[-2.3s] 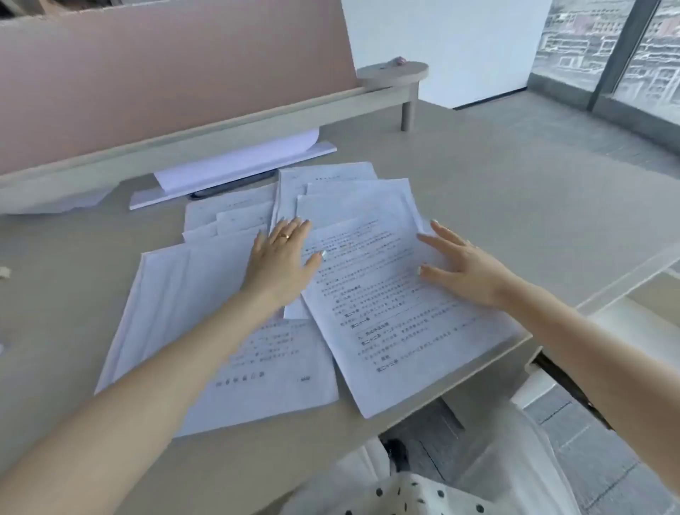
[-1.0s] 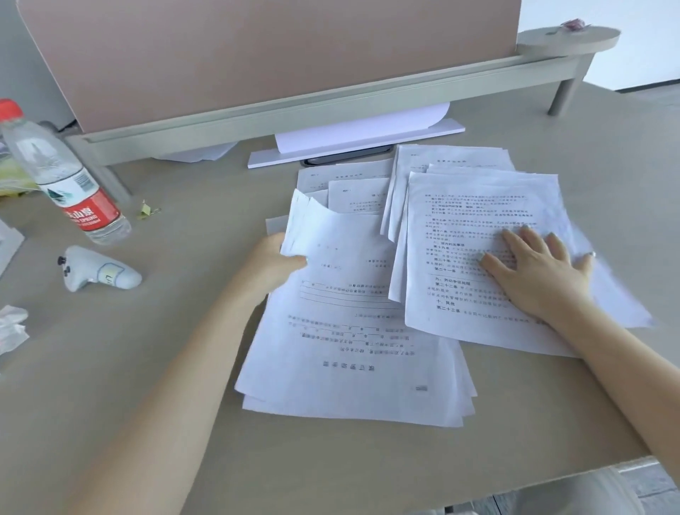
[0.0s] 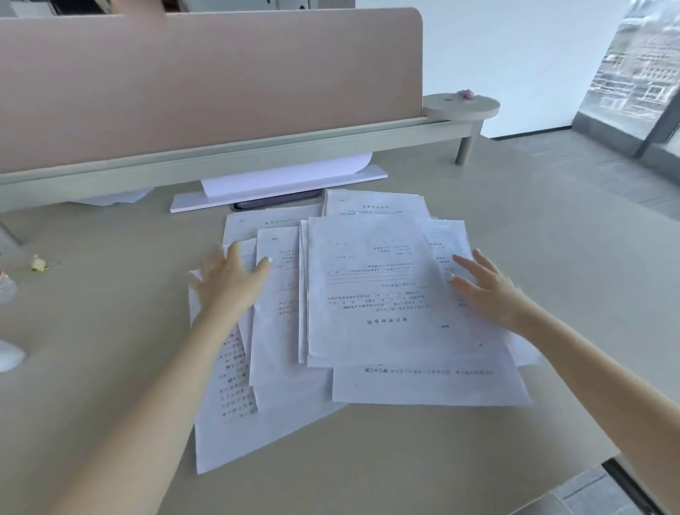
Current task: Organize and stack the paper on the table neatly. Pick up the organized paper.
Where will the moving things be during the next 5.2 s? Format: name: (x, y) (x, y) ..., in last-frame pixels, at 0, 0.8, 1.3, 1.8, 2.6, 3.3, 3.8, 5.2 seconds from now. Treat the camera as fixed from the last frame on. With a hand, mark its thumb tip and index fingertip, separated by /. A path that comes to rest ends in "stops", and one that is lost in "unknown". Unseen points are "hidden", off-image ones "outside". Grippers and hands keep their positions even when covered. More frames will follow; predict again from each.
stack of printed papers: (361, 308) (514, 329) (645, 361) (652, 333) (560, 342) (561, 350) (601, 314) outside
left hand: (265, 257)/(238, 246) (443, 268)/(423, 244) (598, 293)/(572, 295) (575, 261)/(582, 245) (485, 261)/(447, 238) (514, 269)/(502, 275) (536, 270)/(544, 259) (668, 45)/(651, 27)
right hand: (449, 277)/(448, 255) (617, 320)/(647, 295) outside outside outside (669, 348)/(644, 342) outside outside

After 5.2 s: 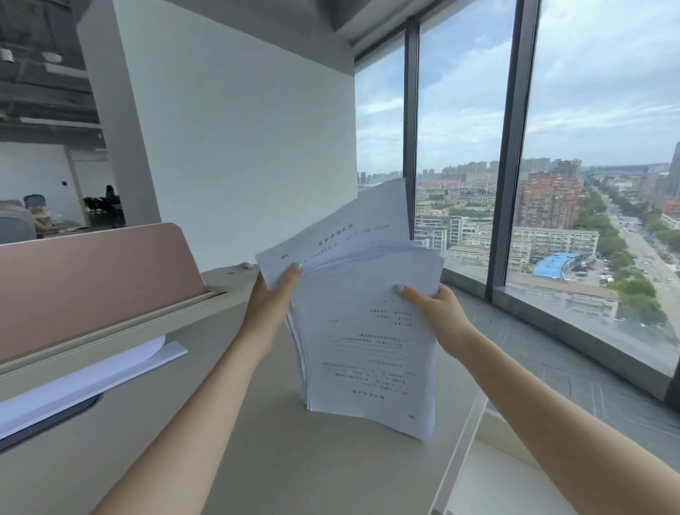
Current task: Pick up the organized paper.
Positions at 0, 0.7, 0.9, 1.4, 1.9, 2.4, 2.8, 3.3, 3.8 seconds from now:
stack of printed papers: (361, 319) (345, 292) (341, 326) (345, 324) (345, 341) (351, 327) (356, 309) (358, 334) (390, 394)
left hand: (297, 261)/(292, 248) (286, 251)/(282, 241) (271, 270)/(267, 268) (286, 274)/(281, 266) (269, 262)/(246, 241) (281, 304)/(285, 293) (289, 306)/(300, 297) (304, 365)/(315, 355) (314, 344)/(328, 341)
right hand: (394, 287)/(396, 283) (386, 272)/(384, 271) (380, 293)/(378, 287) (385, 288)/(385, 280) (382, 289)/(381, 281) (386, 303)/(380, 300) (393, 303)/(387, 304) (396, 359)/(387, 358) (444, 422)/(428, 409)

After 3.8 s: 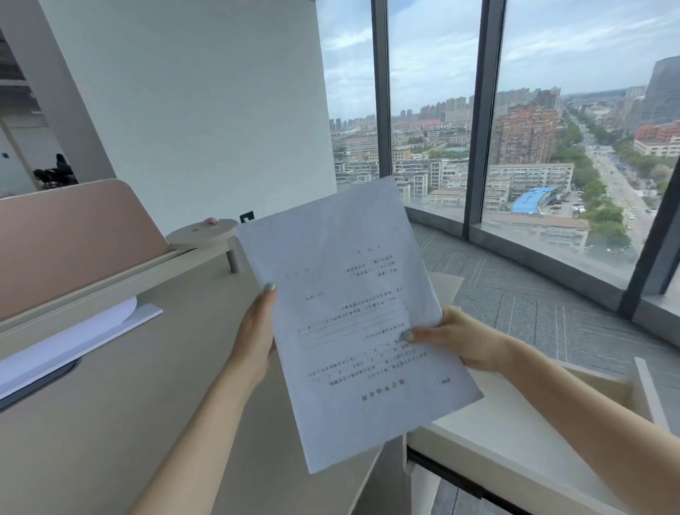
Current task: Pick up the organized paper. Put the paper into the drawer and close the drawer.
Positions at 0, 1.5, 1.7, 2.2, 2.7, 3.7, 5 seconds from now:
stack of printed papers: (354, 322) (540, 398) (515, 399) (506, 412) (519, 415) (519, 415) hidden
beige desk drawer: (531, 430) (531, 430) (531, 430) (531, 430) (531, 430) (498, 414) (446, 377)
left hand: (276, 284)/(292, 281) (492, 478)/(484, 441) (487, 501)/(480, 470) (489, 506)/(477, 466) (491, 450)/(479, 405) (416, 423)/(396, 378) (412, 462)/(394, 402)
right hand: (404, 340)/(391, 332) (606, 423)/(597, 415) (575, 423)/(570, 417) (570, 440)/(580, 439) (587, 489)/(579, 443) outside/(532, 479) (403, 445)/(403, 396)

